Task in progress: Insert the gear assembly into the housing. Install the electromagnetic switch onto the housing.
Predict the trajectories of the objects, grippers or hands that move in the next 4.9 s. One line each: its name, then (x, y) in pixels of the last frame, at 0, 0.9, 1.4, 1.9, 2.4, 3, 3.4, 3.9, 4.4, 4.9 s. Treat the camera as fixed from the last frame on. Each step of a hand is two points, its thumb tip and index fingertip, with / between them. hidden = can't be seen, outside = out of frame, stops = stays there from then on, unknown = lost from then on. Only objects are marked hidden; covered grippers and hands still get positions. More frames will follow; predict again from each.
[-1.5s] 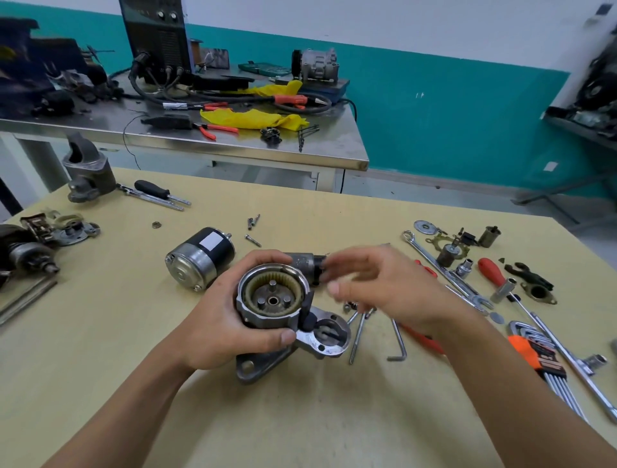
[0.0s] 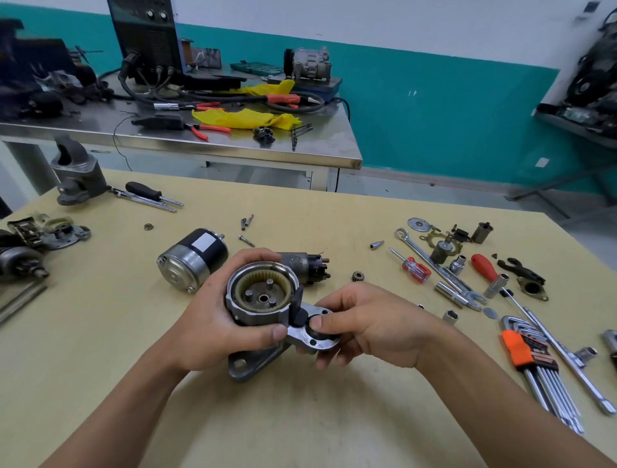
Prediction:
gray metal starter housing with ring gear: (265, 309) (263, 323) (263, 318) stops
cylindrical electromagnetic switch: (302, 267) (302, 267) (302, 267) (302, 267) (302, 267) (285, 254) (353, 231) (358, 302) (335, 305) (324, 286)
left hand: (285, 329)/(280, 258) (267, 282)/(278, 297) (268, 282)/(278, 295) (257, 287)/(269, 296) (260, 289)/(274, 293) (258, 288)/(274, 296) (257, 291)/(272, 295) (257, 289)/(272, 295) stops
right hand: (308, 325)/(299, 335) (311, 335)/(299, 333) (313, 331)/(302, 333) (313, 329)/(304, 333) (323, 305)/(317, 313) (281, 280)/(284, 263) (343, 234)/(323, 206) (376, 328)/(354, 298) (343, 290)/(312, 274) (314, 317)/(301, 259)

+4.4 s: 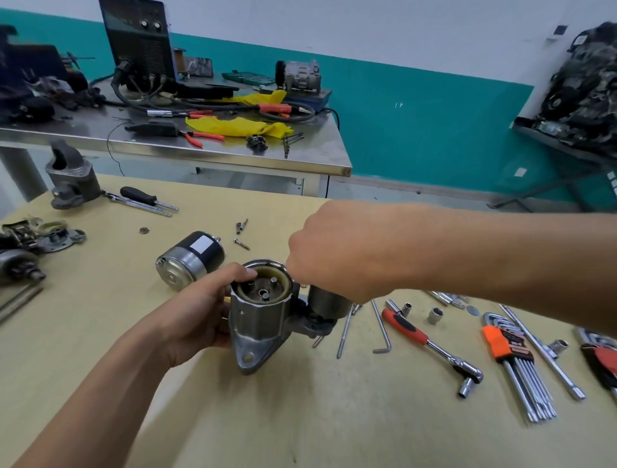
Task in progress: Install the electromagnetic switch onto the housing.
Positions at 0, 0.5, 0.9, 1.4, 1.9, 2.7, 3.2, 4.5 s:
gray metal starter housing with ring gear: (262, 312) (259, 312) (259, 306) (257, 308) (258, 306) (256, 306) (263, 312) (273, 306)
cylindrical electromagnetic switch: (330, 300) (321, 281) (326, 269) (324, 269) (336, 261) (330, 264) (332, 269) (331, 273)
left hand: (256, 284)/(270, 293) (259, 284)/(269, 290) (256, 266)/(271, 279) (256, 265)/(273, 283) (253, 266)/(270, 280) (253, 264)/(271, 279) (260, 273)/(270, 284) (262, 262)/(283, 284)
right hand: (337, 287)/(308, 272) (311, 310)/(298, 258) (297, 254)/(325, 246) (308, 224)/(332, 246) (318, 221)/(338, 236) (318, 223)/(330, 237) (306, 241)/(319, 241) (302, 258)/(316, 248)

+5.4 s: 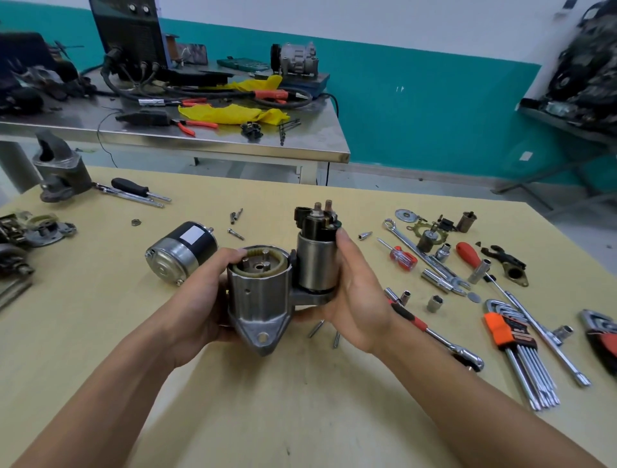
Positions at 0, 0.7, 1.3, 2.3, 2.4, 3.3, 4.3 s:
gray metal starter housing with ring gear: (261, 295) (269, 297) (349, 251) (356, 292) (353, 293) (343, 303) (339, 304)
cylindrical electromagnetic switch: (317, 253) (332, 265) (413, 270) (419, 301) (419, 303) (412, 303) (419, 289)
left hand: (246, 253)/(274, 279) (258, 244)/(277, 279) (297, 285)/(304, 254) (324, 329)/(339, 326) (312, 317)/(326, 313) (314, 344)/(318, 335) (368, 371)/(340, 269)
right hand: (334, 232)/(286, 252) (340, 222)/(310, 251) (439, 242)/(390, 248) (447, 275)/(408, 287) (449, 276)/(412, 297) (442, 268)/(402, 297) (455, 246)/(393, 262)

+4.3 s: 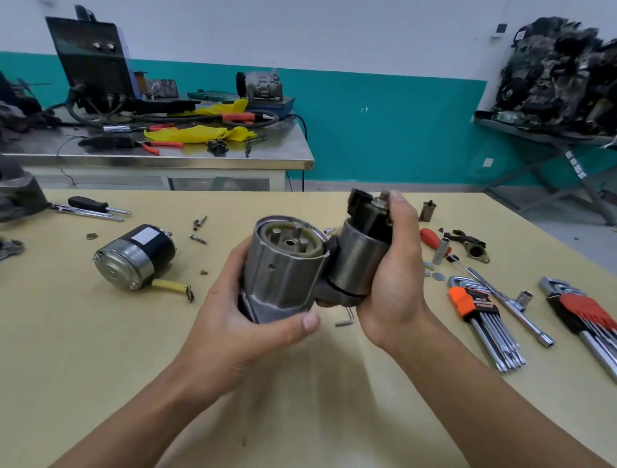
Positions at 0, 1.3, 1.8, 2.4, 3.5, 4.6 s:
gray metal starter housing with ring gear: (282, 271) (213, 289) (242, 275) (275, 229) (272, 251) (260, 242)
cylindrical electromagnetic switch: (362, 249) (261, 242) (303, 238) (337, 214) (333, 222) (330, 215)
left hand: (312, 331)/(285, 240) (218, 243)/(221, 248) (168, 232)/(201, 228) (257, 262)/(254, 255) (253, 277)/(265, 275) (222, 264)/(252, 264)
right hand: (386, 199)/(336, 228) (262, 188)/(237, 236) (317, 196)/(285, 227) (348, 187)/(322, 210) (345, 189)/(321, 218) (345, 175)/(317, 207)

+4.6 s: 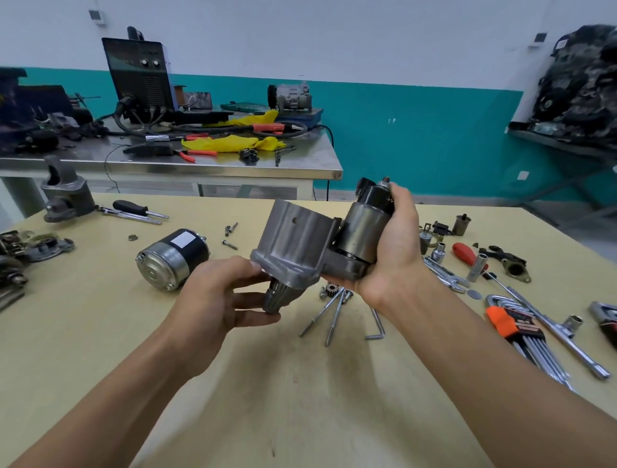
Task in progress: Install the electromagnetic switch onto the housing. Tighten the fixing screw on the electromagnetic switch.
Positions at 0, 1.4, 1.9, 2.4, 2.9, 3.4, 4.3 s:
gray metal starter housing with ring gear: (294, 249) (280, 280) (274, 276) (274, 283) (255, 282) (338, 235) (397, 239)
cylindrical electromagnetic switch: (364, 225) (340, 235) (333, 239) (333, 246) (320, 240) (413, 218) (476, 249)
left hand: (258, 270)/(286, 271) (301, 284)/(292, 258) (294, 278)/(288, 258) (295, 271)/(295, 267) (216, 191)/(220, 178) (202, 231)/(217, 223) (266, 231)/(275, 225)
right hand: (380, 186)/(351, 216) (348, 182)/(316, 215) (348, 190)/(315, 221) (334, 204)/(312, 237) (321, 194)/(309, 228) (428, 175)/(410, 210) (505, 217)/(469, 234)

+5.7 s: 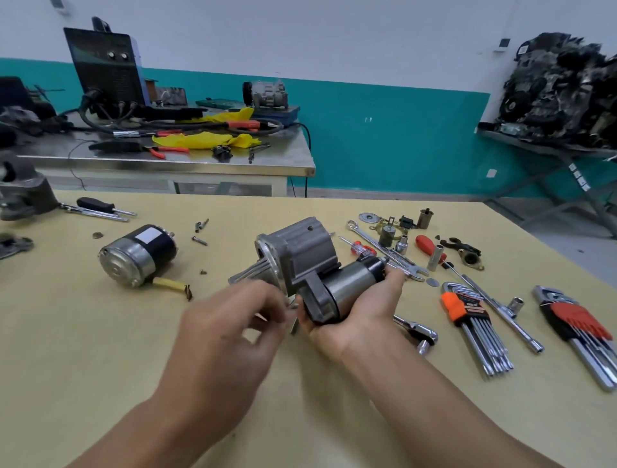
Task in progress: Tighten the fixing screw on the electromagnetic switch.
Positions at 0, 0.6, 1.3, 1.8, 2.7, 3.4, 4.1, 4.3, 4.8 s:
gray metal starter housing with ring gear: (294, 256) (279, 263) (272, 267) (261, 292) (208, 334) (223, 324) (221, 325) stops
cylindrical electromagnetic switch: (351, 283) (337, 293) (333, 292) (314, 282) (252, 250) (219, 239) stops
short silver fixing screw: (290, 305) (277, 316) (289, 325) (286, 370) (286, 370) (272, 401) (243, 279) (247, 284) (244, 288)
left hand: (295, 313)/(288, 323) (293, 314)/(265, 335) (307, 327)/(265, 344) (257, 321)/(251, 321) (270, 308)/(256, 185) (257, 286)/(206, 198) (255, 293)/(210, 196) (256, 294)/(212, 197) (253, 299)/(214, 198)
right hand: (372, 256)/(326, 257) (352, 267)/(299, 262) (351, 259)/(310, 271) (330, 244)/(288, 270) (241, 192)/(218, 231) (255, 408)/(274, 387) (259, 282)/(248, 275) (264, 287)/(253, 282) (258, 291)/(252, 278)

